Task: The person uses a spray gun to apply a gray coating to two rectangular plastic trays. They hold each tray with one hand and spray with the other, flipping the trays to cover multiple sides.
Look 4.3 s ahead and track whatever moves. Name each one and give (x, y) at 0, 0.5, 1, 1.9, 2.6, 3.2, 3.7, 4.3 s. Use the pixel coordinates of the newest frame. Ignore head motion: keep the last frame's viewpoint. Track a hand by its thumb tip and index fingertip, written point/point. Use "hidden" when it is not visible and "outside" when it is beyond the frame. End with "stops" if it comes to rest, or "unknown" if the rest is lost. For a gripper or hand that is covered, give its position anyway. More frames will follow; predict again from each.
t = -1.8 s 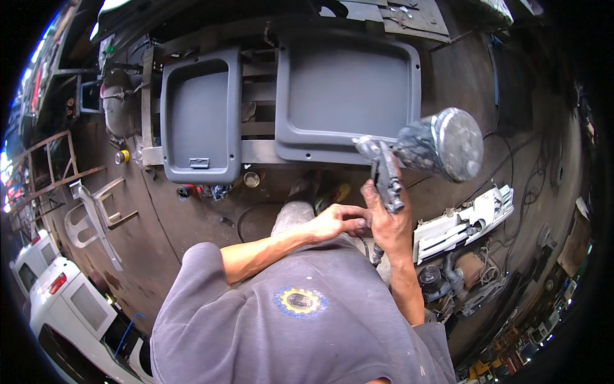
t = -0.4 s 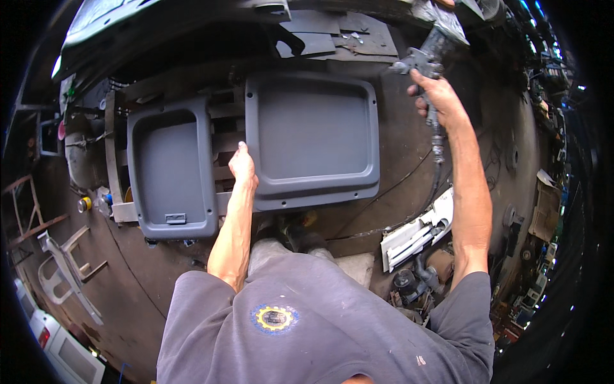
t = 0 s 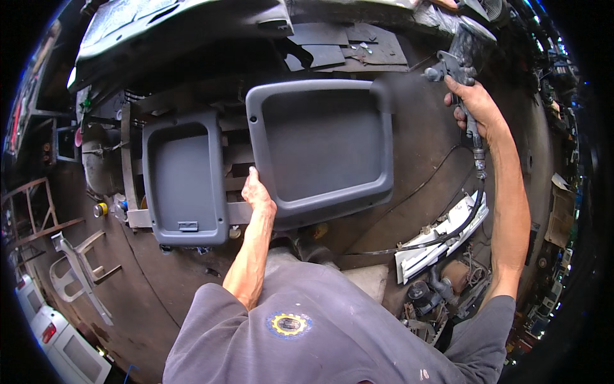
metal spray gun with paint cup: (459, 65) (340, 23) (468, 88) (357, 182) (386, 211) (429, 230) (400, 218) (421, 180)
large gray plastic tray: (321, 149) (336, 145) (323, 151) stops
left hand: (250, 167)/(260, 167) (256, 169)/(263, 170) (255, 157)/(261, 160) (264, 242)/(263, 238) (310, 262)/(311, 254) (394, 283)/(396, 284) (360, 282)/(366, 270) (265, 283)/(263, 278)
right hand: (445, 77)/(448, 91) (321, 44)/(357, 79) (454, 107)/(456, 123) (331, 216)/(343, 184) (354, 235)/(365, 211) (403, 245)/(401, 248) (376, 249)/(380, 237) (403, 212)/(408, 210)

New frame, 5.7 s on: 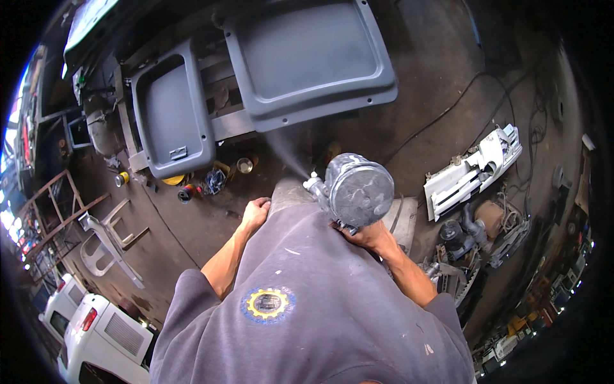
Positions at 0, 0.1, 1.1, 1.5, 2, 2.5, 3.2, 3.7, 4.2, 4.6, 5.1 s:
metal spray gun with paint cup: (345, 194) (346, 194) (434, 126) (447, 23) (442, 5) (499, 87) (495, 167) (439, 202) (412, 207) (328, 203) (351, 184)
large gray plastic tray: (309, 58) (309, 58) (308, 53) (312, 55) (317, 59) (299, 34) (294, 66) (310, 66) stops
left hand: (270, 202)/(270, 200) (270, 202)/(269, 200) (230, 50)/(218, 55) outside outside/(282, 0) outside (260, 120)/(264, 105) (298, 122)/(304, 109) (263, 189)/(263, 183) (262, 214)/(262, 210) (244, 213)/(246, 210)
right hand: (338, 224)/(337, 200) (340, 226)/(337, 209) (407, 156)/(419, 127) (414, 38)/(432, 25) (420, 13)/(426, 33) (476, 101)/(467, 112) (479, 175)/(467, 174) (402, 216)/(424, 191) (382, 217)/(400, 199) (303, 227)/(308, 212) (314, 209)/(340, 178)

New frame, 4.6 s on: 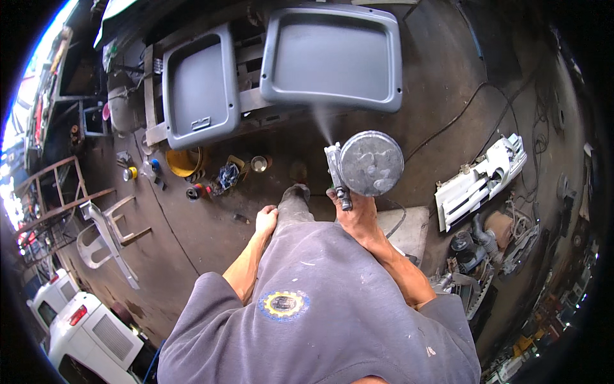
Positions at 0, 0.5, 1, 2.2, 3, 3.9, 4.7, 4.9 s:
metal spray gun with paint cup: (355, 171) (383, 132) (417, 122) (442, 46) (418, 30) outside (313, 39) (308, 38)
left hand: (276, 209)/(275, 206) (256, 209)/(257, 208) (307, 152)/(305, 134) (309, 119)/(305, 92) (259, 163)/(259, 161) (262, 164)/(261, 163) stops
right hand: (328, 196)/(334, 181) (346, 159)/(370, 132) (384, 145)/(403, 123) (408, 45)/(434, 41) (380, 37)/(407, 33) (343, 12)/(355, 18) (276, 65)/(300, 42) (270, 67)/(291, 42)

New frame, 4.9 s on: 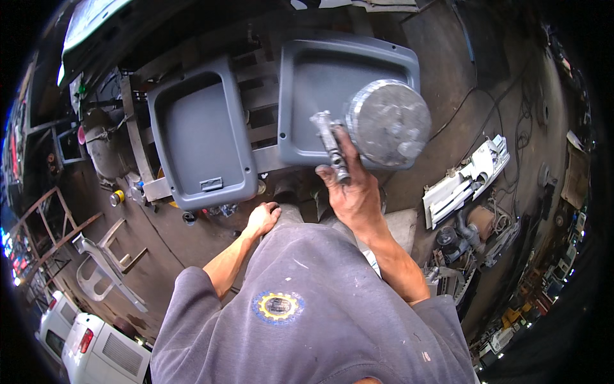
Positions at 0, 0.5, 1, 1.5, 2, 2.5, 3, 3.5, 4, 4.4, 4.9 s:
metal spray gun with paint cup: (360, 134) (458, 173) (405, 179) (472, 216) (434, 158) (471, 141) (482, 183) (502, 122) (491, 150) (501, 97) (471, 36)
left hand: (280, 210)/(276, 205) (286, 210)/(284, 202) (371, 247)/(377, 245) (409, 265)/(420, 262) (296, 223)/(294, 214) (295, 222)/(296, 213) (297, 211)/(295, 204) (323, 224)/(317, 217) (337, 232)/(328, 227) (336, 221)/(328, 215) (264, 147)/(255, 143)
right hand: (319, 171)/(338, 132) (420, 179)/(444, 164) (362, 208)/(388, 172) (438, 219)/(457, 207) (408, 201)/(413, 164) (462, 165)/(463, 174) (467, 219)/(471, 188) (495, 143)/(493, 123) (490, 174)/(486, 151) (497, 117)/(493, 102) (462, 46)/(459, 48)

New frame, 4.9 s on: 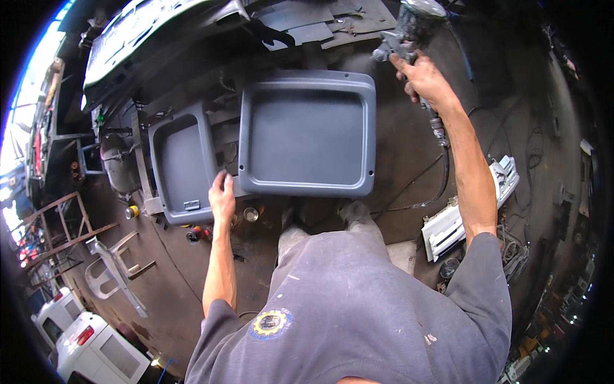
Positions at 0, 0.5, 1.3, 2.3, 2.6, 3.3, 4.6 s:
metal spray gun with paint cup: (403, 40) (247, 21) (435, 65) (263, 244) (289, 269) (252, 231) (409, 225)
left hand: (229, 176)/(226, 173) (241, 120)/(253, 126) (235, 127)/(249, 133) (240, 251)/(239, 246) (236, 284)/(234, 282) (221, 268)/(221, 266) (245, 217)/(248, 213)
right hand: (389, 55)/(397, 59) (232, 32)/(260, 40) (413, 83)/(428, 85) (267, 269)/(265, 250) (276, 285)/(275, 277) (248, 250)/(246, 241) (378, 234)/(402, 219)

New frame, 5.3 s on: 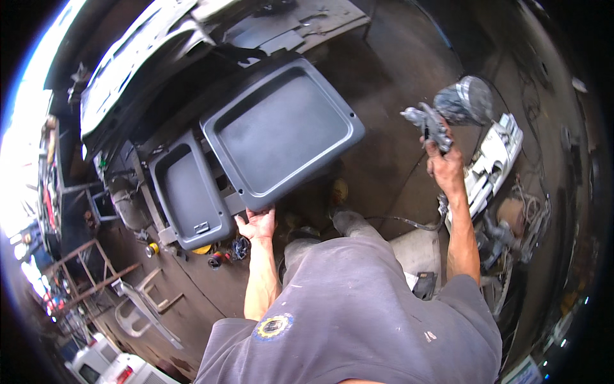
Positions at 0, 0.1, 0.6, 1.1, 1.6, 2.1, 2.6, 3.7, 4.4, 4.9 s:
metal spray gun with paint cup: (443, 115) (443, 109) (434, 111) (429, 124) (429, 129) (439, 142) (445, 150) (430, 148) (399, 148) (426, 123)
large gray plastic tray: (281, 132) (275, 132) (273, 132) (253, 132) hidden hidden hidden (270, 131) stops
left hand: (234, 219)/(248, 198) (235, 217)/(247, 197) (217, 207)/(233, 191) (212, 192)/(216, 186) unknown
right hand: (427, 141)/(434, 118) (431, 131)/(433, 113) (424, 132)/(422, 128) (421, 141)/(419, 138) (425, 144)/(420, 147) (435, 158)/(430, 159) (440, 166)/(440, 166) (423, 169)/(423, 166) (384, 181)/(389, 161) (409, 151)/(411, 135)

